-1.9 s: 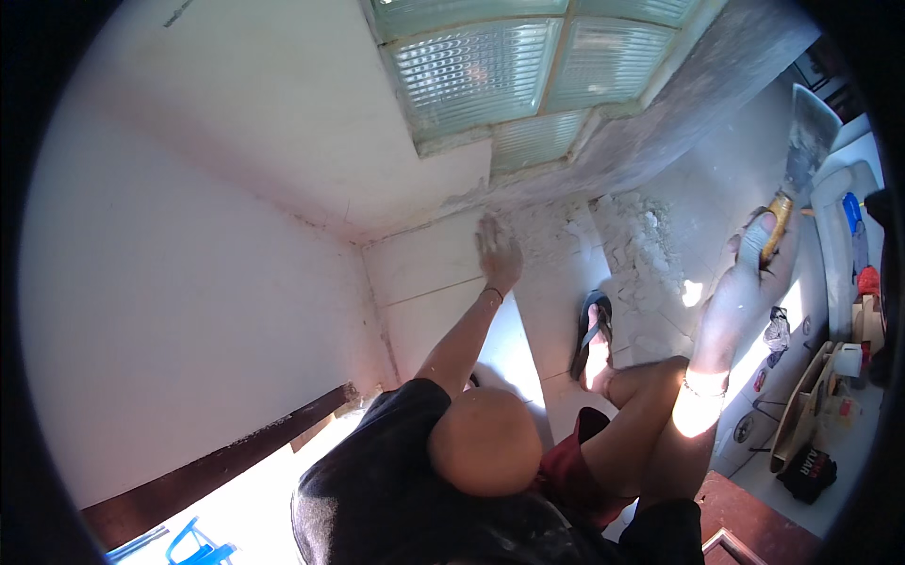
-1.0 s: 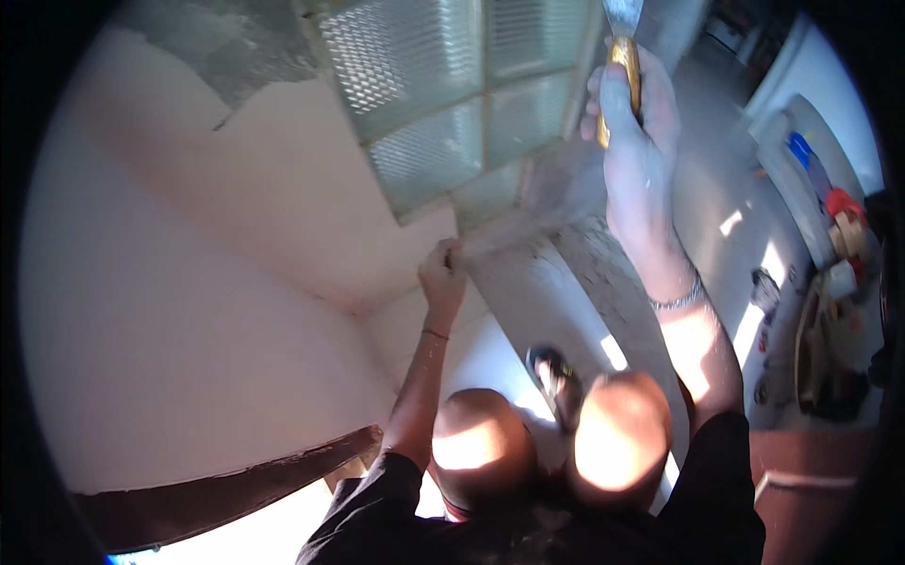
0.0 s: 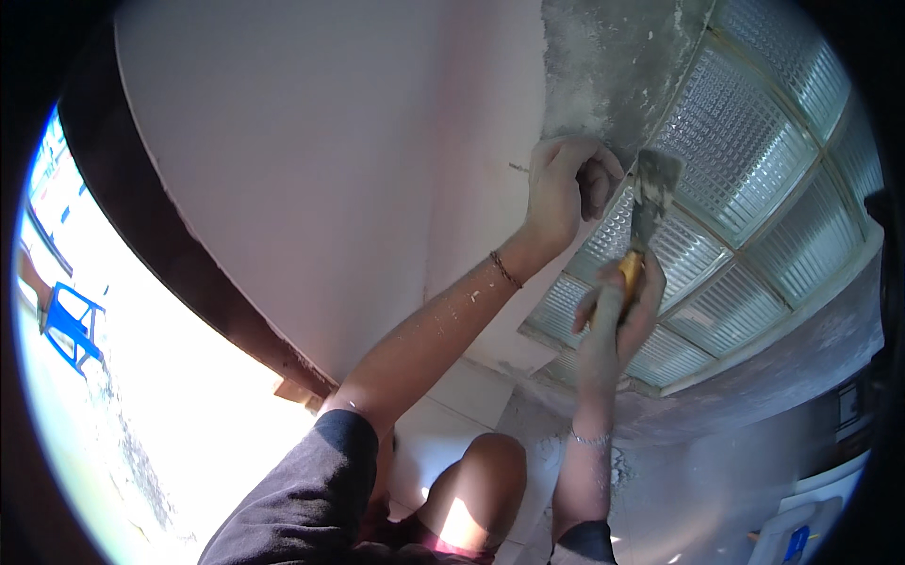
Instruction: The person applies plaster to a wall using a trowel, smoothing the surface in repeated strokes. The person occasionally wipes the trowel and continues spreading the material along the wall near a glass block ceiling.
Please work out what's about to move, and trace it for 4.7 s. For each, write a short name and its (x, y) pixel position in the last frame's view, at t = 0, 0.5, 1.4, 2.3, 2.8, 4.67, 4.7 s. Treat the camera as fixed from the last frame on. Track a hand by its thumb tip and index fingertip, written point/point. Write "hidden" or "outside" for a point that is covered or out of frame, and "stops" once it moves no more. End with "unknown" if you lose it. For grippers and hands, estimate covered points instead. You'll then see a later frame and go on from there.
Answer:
metal putty knife with yellow handle: (641, 237) (547, 236) (537, 236) (538, 218) (543, 211) (558, 170) (557, 172)
left hand: (588, 140)/(613, 178) (542, 193)/(555, 217) (529, 217)/(546, 249) (533, 198)/(551, 233) (535, 187)/(552, 224) (547, 154)/(566, 196) (547, 154)/(568, 196)
right hand: (618, 274)/(633, 247) (529, 266)/(552, 236) (512, 273)/(544, 239) (509, 266)/(546, 227) (512, 260)/(548, 220) (527, 231)/(567, 180) (528, 229)/(566, 178)

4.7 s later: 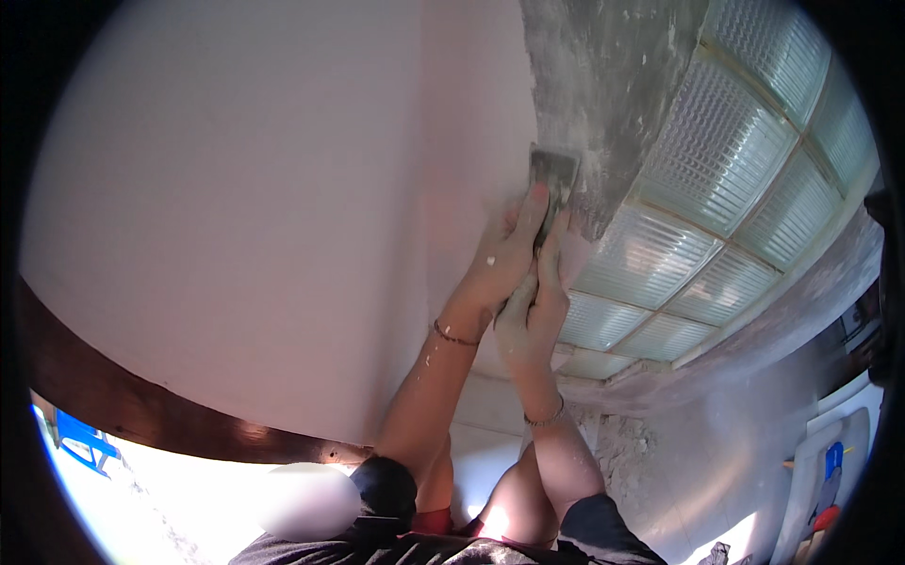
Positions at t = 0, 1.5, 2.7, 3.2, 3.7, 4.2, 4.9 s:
metal putty knife with yellow handle: (552, 206) (556, 167) (557, 154) (556, 131) (556, 95) (547, 26) (532, 277)
left hand: (539, 190)/(565, 226) (538, 140)/(581, 190) (541, 119)/(579, 168) (543, 101)/(581, 151) (536, 66)/(586, 121) (518, 1)/(586, 58) (523, 251)/(549, 284)
right hand: (533, 269)/(562, 211) (532, 245)/(567, 180) (538, 216)/(578, 144) (538, 199)/(576, 125) (538, 178)/(572, 101) (556, 104)/(582, 31) (513, 306)/(545, 267)

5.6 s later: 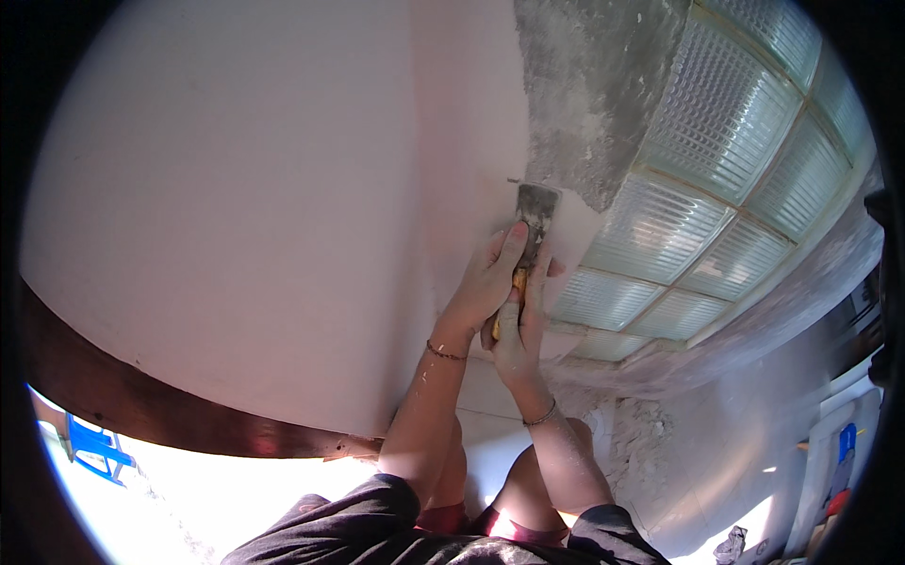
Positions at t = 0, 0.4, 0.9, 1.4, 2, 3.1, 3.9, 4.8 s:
metal putty knife with yellow handle: (527, 251) (534, 237) (536, 232) (538, 220) (545, 194) (549, 164) (559, 155) (526, 246)
left hand: (521, 222)/(541, 250) (529, 217)/(540, 259) (526, 207)/(540, 249) (529, 198)/(541, 242) (528, 181)/(554, 232) (531, 146)/(558, 206) (536, 123)/(569, 171) (523, 223)/(537, 241)
right hand: (515, 289)/(533, 250) (510, 287)/(541, 243) (512, 284)/(545, 230) (516, 274)/(549, 221) (517, 269)/(551, 207) (519, 251)/(550, 181) (551, 203)/(601, 151) (511, 298)/(535, 268)

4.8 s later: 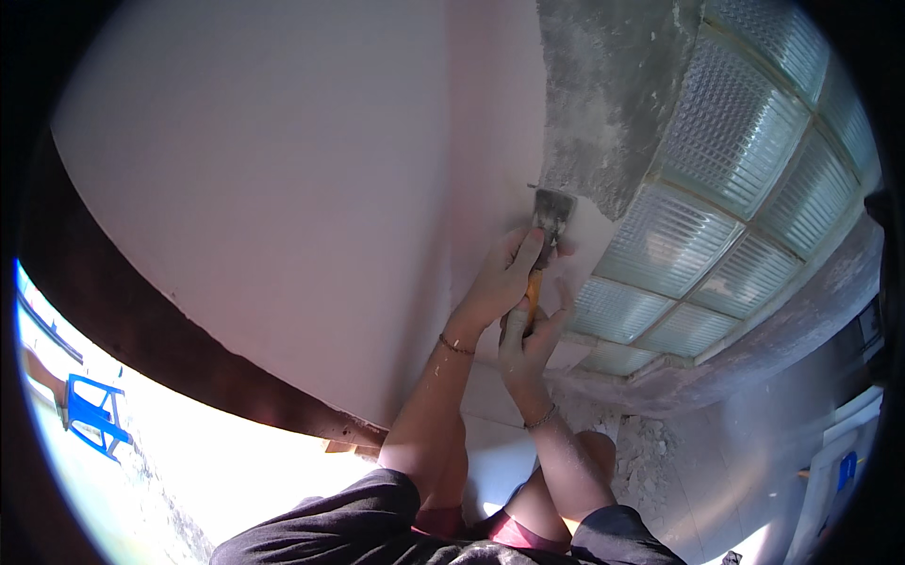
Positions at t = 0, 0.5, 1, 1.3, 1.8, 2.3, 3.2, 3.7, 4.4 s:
metal putty knife with yellow handle: (543, 251) (543, 248) (545, 239) (541, 245) (542, 245) (545, 247) (558, 216) (565, 202) (546, 231)
left hand: (541, 227)/(553, 247) (532, 218)/(552, 251) (539, 212)/(558, 241) (536, 212)/(553, 246) (538, 206)/(552, 246) (540, 210)/(553, 252) (550, 190)/(563, 232) (555, 169)/(571, 217) (539, 203)/(551, 244)
right hand: (526, 300)/(550, 274) (516, 300)/(525, 275) (512, 296)/(523, 272) (509, 299)/(525, 272) (515, 296)/(515, 284) (519, 300)/(520, 289) (526, 282)/(524, 277) (533, 273)/(533, 264) (516, 292)/(517, 284)

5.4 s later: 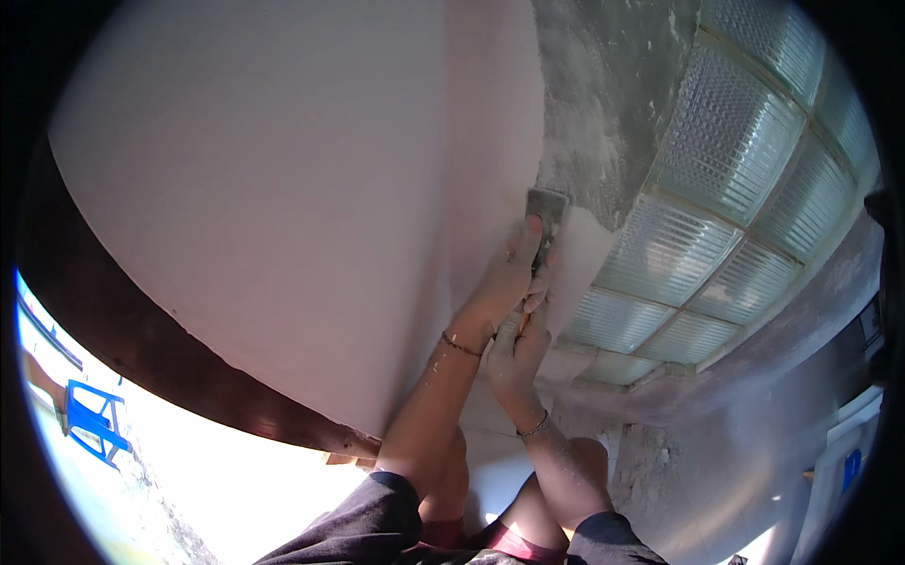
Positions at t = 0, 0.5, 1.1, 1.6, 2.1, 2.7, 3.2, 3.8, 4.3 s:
metal putty knife with yellow handle: (540, 251) (539, 253) (542, 252) (532, 253) (633, 280) (629, 270) (621, 266) (637, 273) (653, 274)
left hand: (538, 216)/(550, 262) (536, 213)/(549, 263) (539, 210)/(550, 259) (512, 221)/(537, 234) (535, 208)/(507, 153) (541, 153)/(530, 92) (537, 150)/(514, 94) (605, 204)/(614, 147) (609, 193)/(616, 139)
right hand: (513, 306)/(512, 301) (511, 306)/(512, 302) (513, 306)/(516, 299) (535, 295)/(549, 276) (595, 296)/(598, 291) (596, 294)/(595, 286) (586, 283)/(583, 281) (603, 286)/(604, 280) (631, 287)/(625, 279)

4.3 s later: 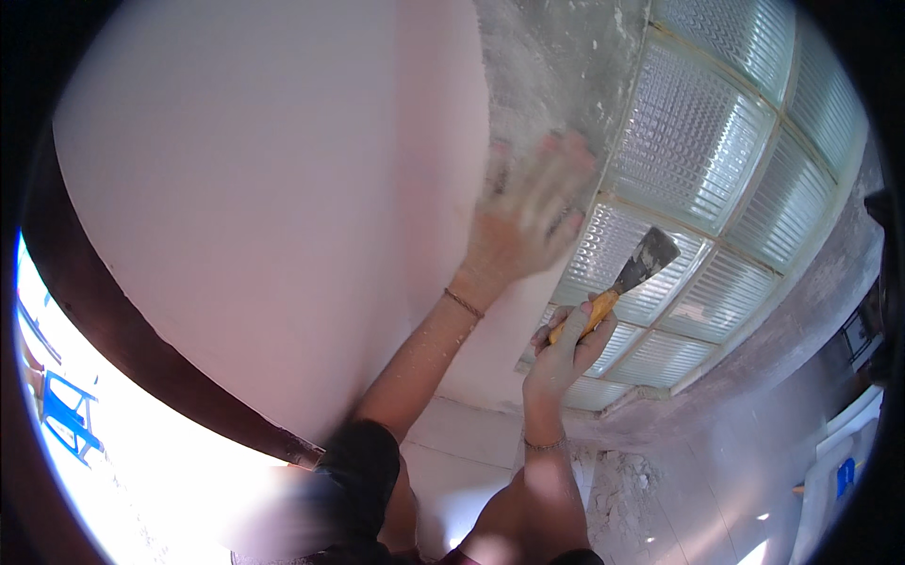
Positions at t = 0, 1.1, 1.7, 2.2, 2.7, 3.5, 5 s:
metal putty knife with yellow handle: (617, 290) (669, 316) (502, 272) (494, 273) (505, 272) (529, 265) (555, 269)
left hand: (568, 206)/(573, 149) (630, 205)/(634, 225) (493, 224)/(510, 249) (473, 233)/(486, 248) (478, 226)/(438, 172) (492, 168)/(462, 109) (463, 290)/(442, 258)
right hand: (591, 302)/(587, 296) (656, 328)/(648, 310) (489, 305)/(495, 283) (481, 298)/(487, 281) (493, 299)/(499, 282) (515, 291)/(516, 281) (541, 298)/(542, 284)

